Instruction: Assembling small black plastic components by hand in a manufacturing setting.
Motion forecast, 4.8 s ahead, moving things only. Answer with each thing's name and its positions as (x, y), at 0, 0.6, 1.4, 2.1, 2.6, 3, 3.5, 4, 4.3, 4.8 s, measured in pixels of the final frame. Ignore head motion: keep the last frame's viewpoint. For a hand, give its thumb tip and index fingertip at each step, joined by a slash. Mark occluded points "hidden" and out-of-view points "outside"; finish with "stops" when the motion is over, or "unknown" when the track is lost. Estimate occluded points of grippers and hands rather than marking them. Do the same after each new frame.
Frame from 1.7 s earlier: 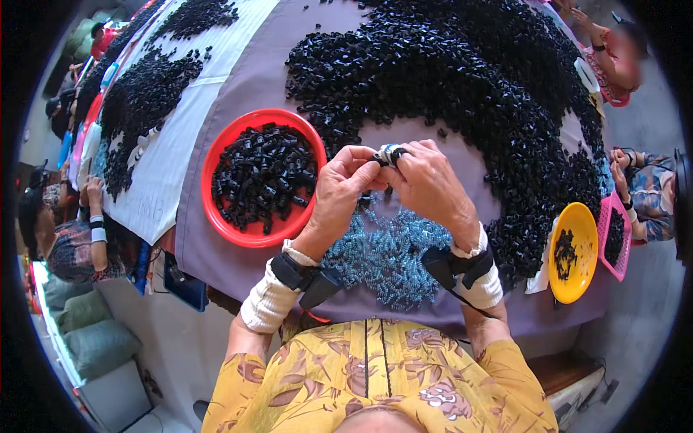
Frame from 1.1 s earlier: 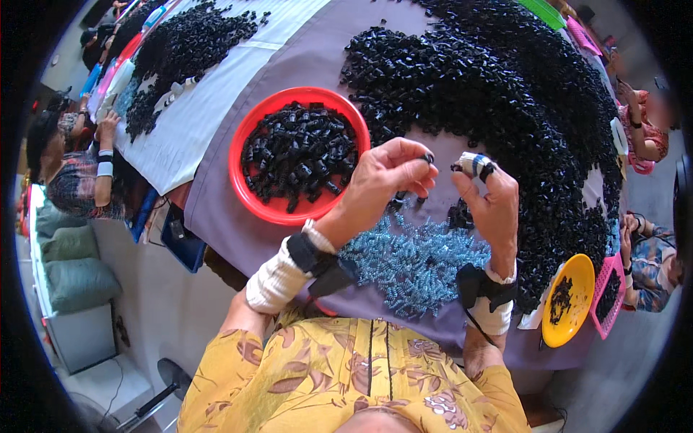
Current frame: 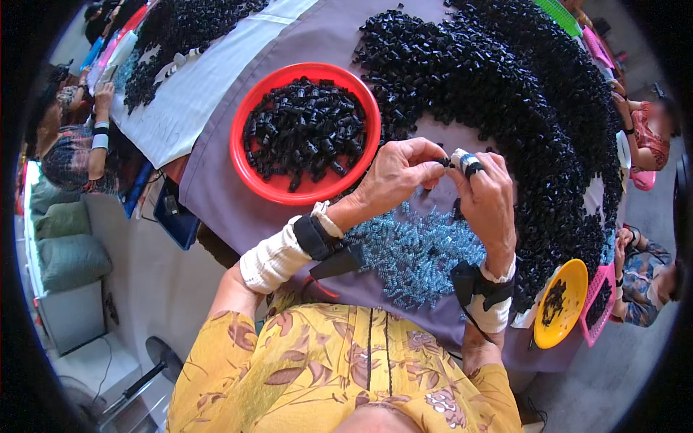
right hand: (453, 172)/(460, 164) (457, 170)/(465, 165) (456, 169)/(462, 164) (454, 175)/(457, 174) (449, 169)/(453, 166) (447, 169)/(450, 165) (446, 168)/(448, 168) (439, 171)/(443, 176) (439, 179)/(447, 182) (436, 179)/(448, 173)

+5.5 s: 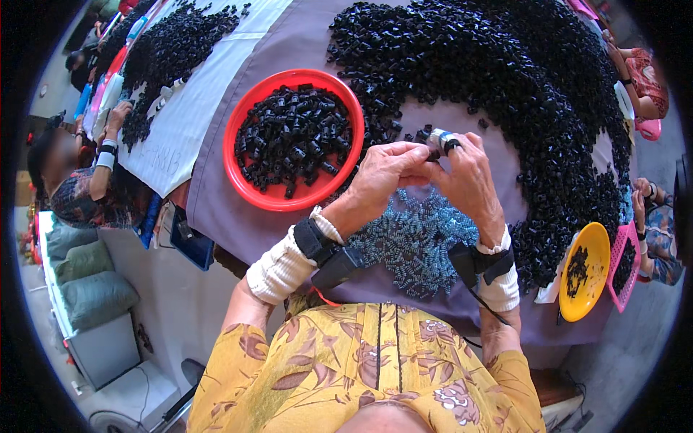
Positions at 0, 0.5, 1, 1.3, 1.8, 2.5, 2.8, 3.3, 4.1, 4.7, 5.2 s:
small black plastic component: (433, 155) (432, 161) (440, 160) (438, 164) (439, 163) (442, 166) (441, 168) (436, 164) (368, 165) (327, 168) (327, 168)
left hand: (421, 149)/(432, 158) (422, 155)/(430, 161) (427, 151)/(437, 162) (427, 156)/(436, 168) (426, 158)/(435, 168) (431, 160)/(440, 168) (430, 161)/(442, 166) (422, 149)/(435, 171) (391, 131)/(404, 137) (293, 113)/(312, 118) (425, 157)/(425, 164)
right hand: (422, 162)/(436, 148) (418, 171)/(436, 162) (425, 165)/(445, 159) (424, 167)/(446, 164) (425, 166)/(444, 163) (418, 171)/(446, 166) (414, 177)/(443, 170) (423, 165)/(444, 165) (436, 159)/(452, 145) (436, 175)/(441, 171) (434, 168)/(439, 159)

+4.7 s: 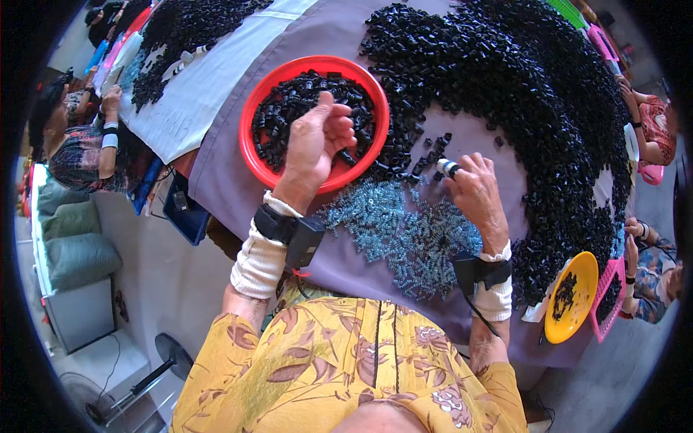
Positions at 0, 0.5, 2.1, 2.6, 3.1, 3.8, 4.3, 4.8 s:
small black plastic component: hidden hidden (436, 172) (437, 178) (425, 146) (413, 144) (424, 145) (456, 138)
left hand: (323, 97)/(340, 105) (445, 163)/(442, 170) (436, 173)/(441, 170) (439, 184)/(445, 182) (420, 151)/(426, 149) (408, 145)/(414, 143) (418, 149)/(422, 145) (455, 140)/(458, 138)
right hand: (448, 183)/(453, 179) (451, 175)/(456, 167) (448, 179)/(457, 181) (443, 180)/(449, 175) (461, 159)/(464, 153) (453, 160)/(459, 160) (449, 161)/(458, 160) (466, 150)/(471, 143)

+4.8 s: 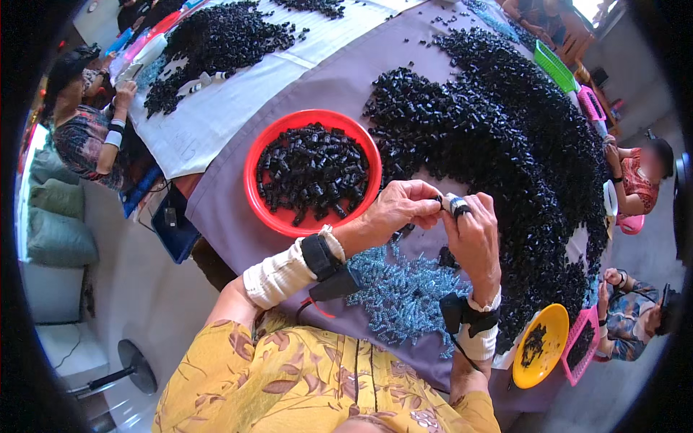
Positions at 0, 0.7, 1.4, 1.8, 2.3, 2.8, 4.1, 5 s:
small black plastic component: (439, 200) (456, 192) (452, 194) (451, 197) (452, 202) (448, 207) (447, 214) (447, 225)
left hand: (437, 202)/(440, 200) (455, 198)/(458, 188) (452, 201)/(456, 191) (450, 205)/(455, 195) (450, 207)/(454, 202) (445, 211)/(452, 207) (439, 206)/(444, 220) (445, 217)/(446, 227)
right hand: (446, 212)/(451, 206) (463, 206)/(467, 197) (463, 202)/(468, 192) (462, 204)/(466, 196) (461, 207)/(464, 207) (456, 214)/(459, 210) (436, 218)/(452, 215) (428, 225)/(447, 225)

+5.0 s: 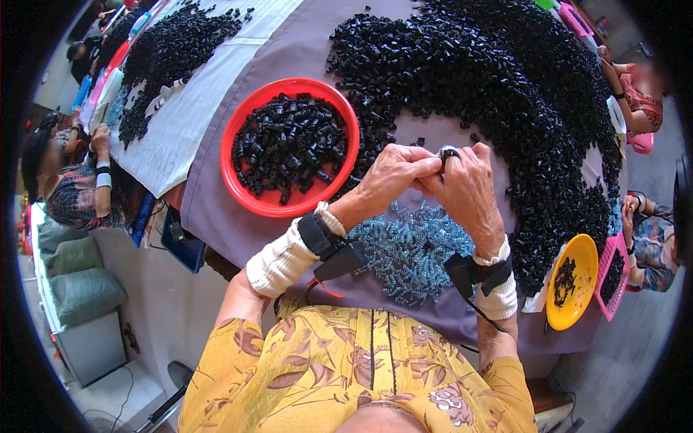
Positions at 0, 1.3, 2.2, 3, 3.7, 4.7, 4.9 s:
small black plastic component: hidden hidden hidden (397, 157) (411, 148) (396, 142) (398, 144)
left hand: (437, 160)/(442, 171) (340, 116)/(350, 128) (380, 141)/(386, 153) (393, 149)/(399, 159) (397, 136)/(411, 144) (384, 132)/(399, 140) (384, 134)/(400, 140)
right hand: (420, 172)/(443, 168) (417, 189)/(436, 168) (411, 176)/(420, 172) (412, 181)/(420, 178) (427, 175)/(431, 169) (424, 166)/(433, 165) (415, 160)/(423, 158)

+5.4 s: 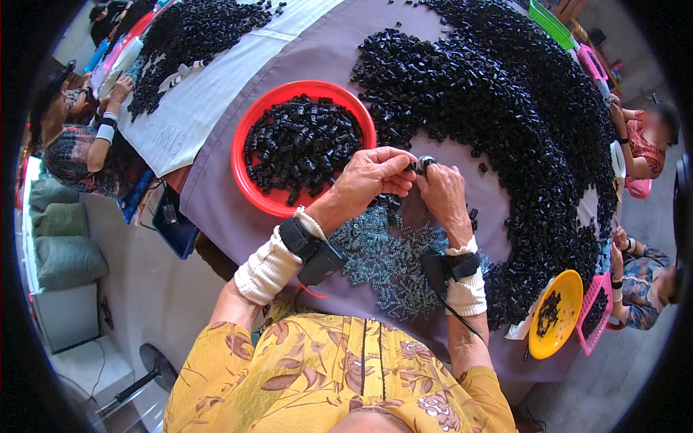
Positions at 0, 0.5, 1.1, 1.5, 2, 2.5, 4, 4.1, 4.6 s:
small black plastic component: (413, 167) (415, 168) (425, 179) (426, 186) (421, 170) (420, 173) (427, 183) stops
left hand: (401, 157)/(411, 161) (405, 158)/(415, 164) (416, 169)/(423, 173) (420, 180)/(427, 181) (413, 167)/(422, 167) (410, 168)/(420, 166) (420, 182)/(428, 179) stops
right hand: (419, 175)/(427, 177) (432, 177)/(440, 180) (432, 187)/(443, 190) (432, 189)/(440, 189) (436, 180)/(442, 173) (420, 190)/(428, 186) (436, 187)/(439, 177) (441, 184)/(443, 174) (443, 183)/(441, 169)

